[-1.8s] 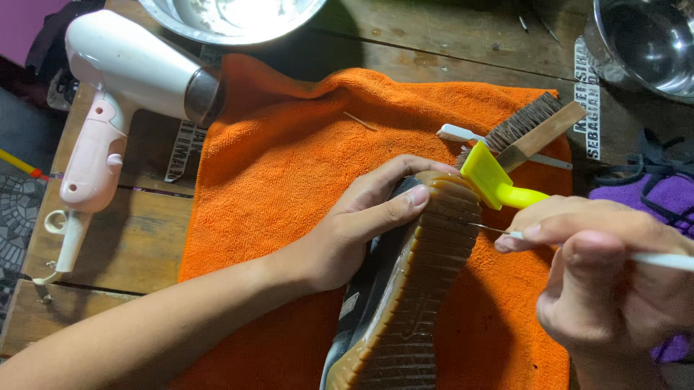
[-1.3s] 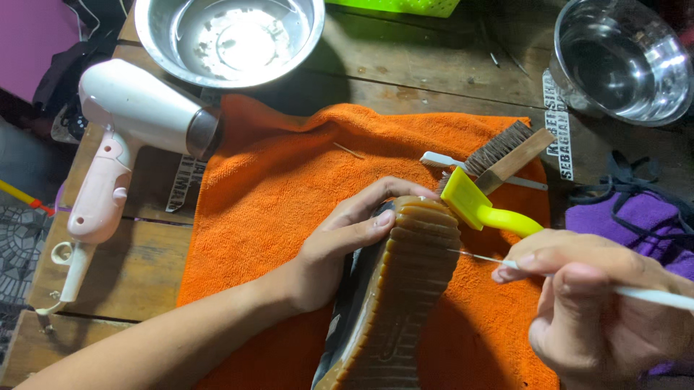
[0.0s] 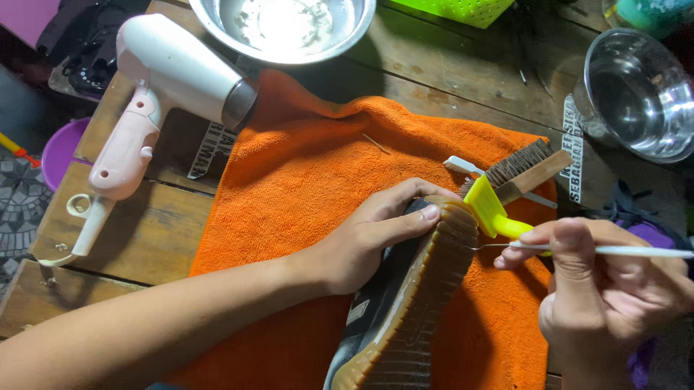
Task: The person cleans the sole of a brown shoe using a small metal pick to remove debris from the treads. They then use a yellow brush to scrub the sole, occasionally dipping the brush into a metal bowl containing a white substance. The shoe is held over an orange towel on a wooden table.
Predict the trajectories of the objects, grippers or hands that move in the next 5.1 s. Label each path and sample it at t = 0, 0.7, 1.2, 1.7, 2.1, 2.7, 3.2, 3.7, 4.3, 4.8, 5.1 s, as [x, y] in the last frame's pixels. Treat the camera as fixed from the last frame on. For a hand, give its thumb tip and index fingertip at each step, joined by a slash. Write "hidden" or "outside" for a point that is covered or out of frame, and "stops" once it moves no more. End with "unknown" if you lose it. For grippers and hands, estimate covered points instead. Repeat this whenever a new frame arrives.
black shoe with brown sole: [407, 301] [402, 315] [396, 315] [393, 311] [399, 311] [401, 312] [405, 307] [407, 305] [410, 302] [419, 301] [420, 293]
metal pick with white handle: [607, 250] [528, 351] [621, 304] [574, 342] [519, 374] [609, 279] [537, 360] [545, 327] [538, 382] [622, 358] [624, 338]
right hand: [563, 211]/[529, 240] [505, 310]/[488, 295] [550, 245]/[515, 265] [531, 286]/[497, 283] [499, 324]/[489, 298] [558, 224]/[518, 250] [512, 317]/[498, 295] [532, 299]/[514, 285] [516, 317]/[499, 298] [582, 284]/[541, 281] [589, 284]/[541, 274]

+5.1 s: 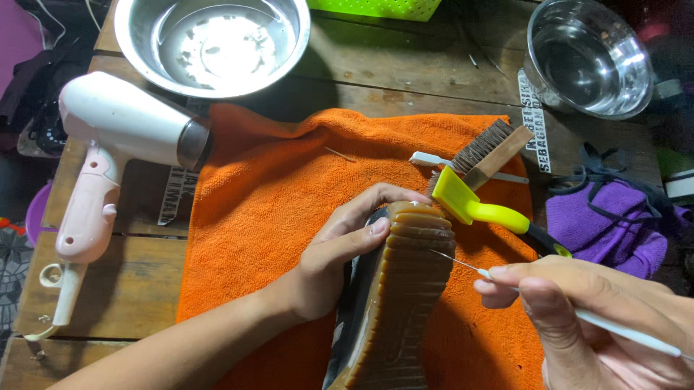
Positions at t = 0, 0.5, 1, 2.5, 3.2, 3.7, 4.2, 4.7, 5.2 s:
black shoe with brown sole: [390, 301] [392, 300] [389, 300] [391, 309] [387, 303] [373, 315] [381, 322] [384, 299] [388, 290]
metal pick with white handle: [580, 313] [581, 314] [576, 297] [526, 321] [528, 319] [533, 318] [584, 357] [583, 299] [572, 269]
right hand: [539, 267]/[501, 261] [529, 273]/[493, 272] [518, 256]/[492, 269] [489, 301]/[473, 287] [491, 289]/[477, 282] [498, 285]/[478, 283] [571, 330]/[532, 300] [551, 306]/[499, 272] [529, 283]/[480, 259]

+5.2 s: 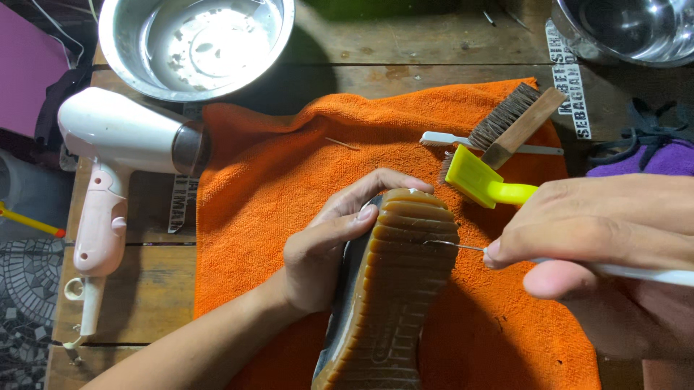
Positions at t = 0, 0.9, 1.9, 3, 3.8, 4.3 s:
black shoe with brown sole: [386, 296] [389, 301] [383, 311] [386, 306] [387, 326] [385, 323]
metal pick with white handle: [603, 270] [592, 207] [613, 206] [599, 271] [627, 294] [621, 292]
right hand: [544, 291]/[490, 257] [501, 217]/[495, 229] [557, 202]/[507, 226] [513, 250]/[484, 246] [555, 268]/[515, 264] [544, 270]/[506, 260]

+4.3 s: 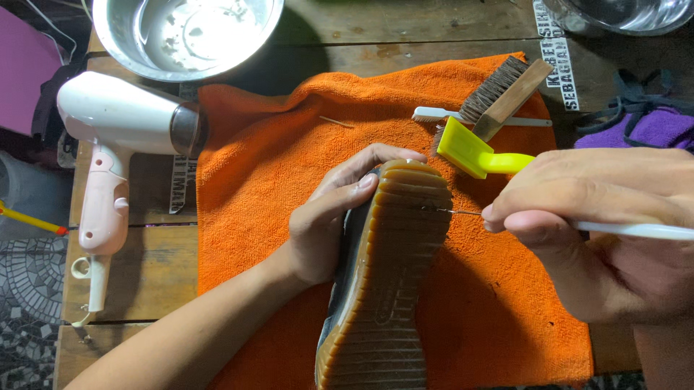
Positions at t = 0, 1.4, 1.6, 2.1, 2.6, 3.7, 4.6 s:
black shoe with brown sole: [381, 280] [387, 266] [388, 266] [388, 266] [389, 263] [397, 231] [400, 240]
metal pick with white handle: [594, 226] [579, 215] [580, 209] [578, 212] [577, 204] [583, 251] [602, 219]
left hand: [375, 184]/[418, 164] [376, 173]/[417, 163] [378, 174]/[417, 163] [380, 176]/[419, 163] [383, 174]/[423, 159] [371, 167]/[420, 160] [385, 181]/[422, 166]
right hand: [524, 211]/[492, 211] [548, 204]/[502, 210] [553, 197]/[503, 209] [559, 198]/[504, 204] [561, 189]/[501, 201] [556, 257]/[496, 225] [557, 214]/[501, 225]

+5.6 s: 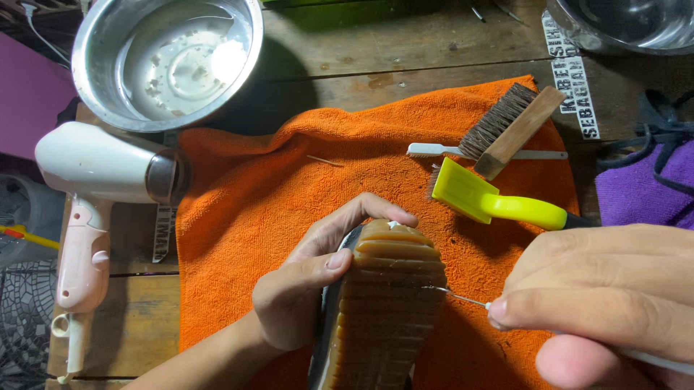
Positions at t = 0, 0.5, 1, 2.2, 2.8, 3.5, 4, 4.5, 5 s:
black shoe with brown sole: [377, 314] [382, 309] [380, 318] [378, 314] [369, 310] [371, 314] [370, 318] [372, 320] [362, 320]
metal pick with white handle: [627, 353] hidden hidden [574, 217] [598, 320] [479, 310] [463, 332] [462, 331] [431, 328]
left hand: [342, 265]/[408, 226] [351, 263]/[409, 226] [362, 264]/[412, 225] [351, 265]/[408, 224] [335, 250]/[400, 221] [338, 255]/[401, 221] [337, 257]/[402, 220] [342, 258]/[403, 224] [335, 254]/[392, 222]

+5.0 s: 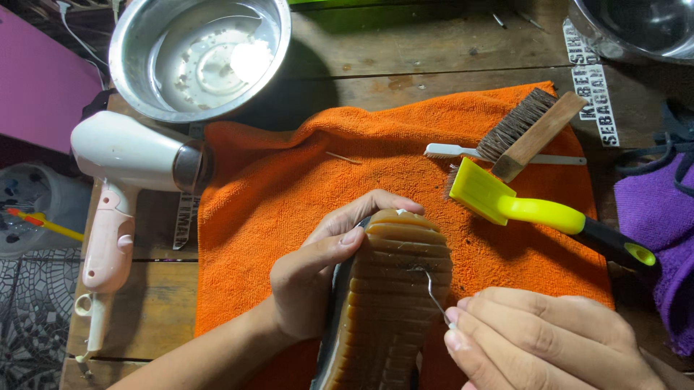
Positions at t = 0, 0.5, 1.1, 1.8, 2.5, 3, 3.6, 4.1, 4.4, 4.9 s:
black shoe with brown sole: [383, 309] [389, 307] [392, 303] [392, 303] [392, 313] [395, 316] [375, 337] [370, 334] [372, 334] [373, 340]
metal pick with white handle: [449, 323] [596, 362] [602, 262] [634, 309] [585, 337] [680, 249] [610, 247] [470, 294] stops
yellow brush with black grip: [529, 210] [529, 210] [529, 210] [529, 210] [529, 210] [529, 210] [529, 210] [529, 210] [528, 212] [509, 275]
left hand: [360, 242]/[413, 217] [367, 243]/[423, 217] [368, 240]/[425, 216] [367, 243]/[425, 219] [382, 246]/[430, 220] [380, 251]/[432, 221] [342, 241]/[410, 225] [331, 240]/[407, 226] [352, 249]/[408, 223] [367, 235]/[412, 221]
right hand: [466, 373]/[458, 333] [543, 338]/[491, 296] [571, 243]/[507, 253] [602, 308]/[518, 290] [525, 250]/[492, 273] [598, 241]/[526, 264] [542, 273]/[558, 308] [493, 259]/[523, 251] [518, 231]/[529, 214] [559, 206]/[576, 285]

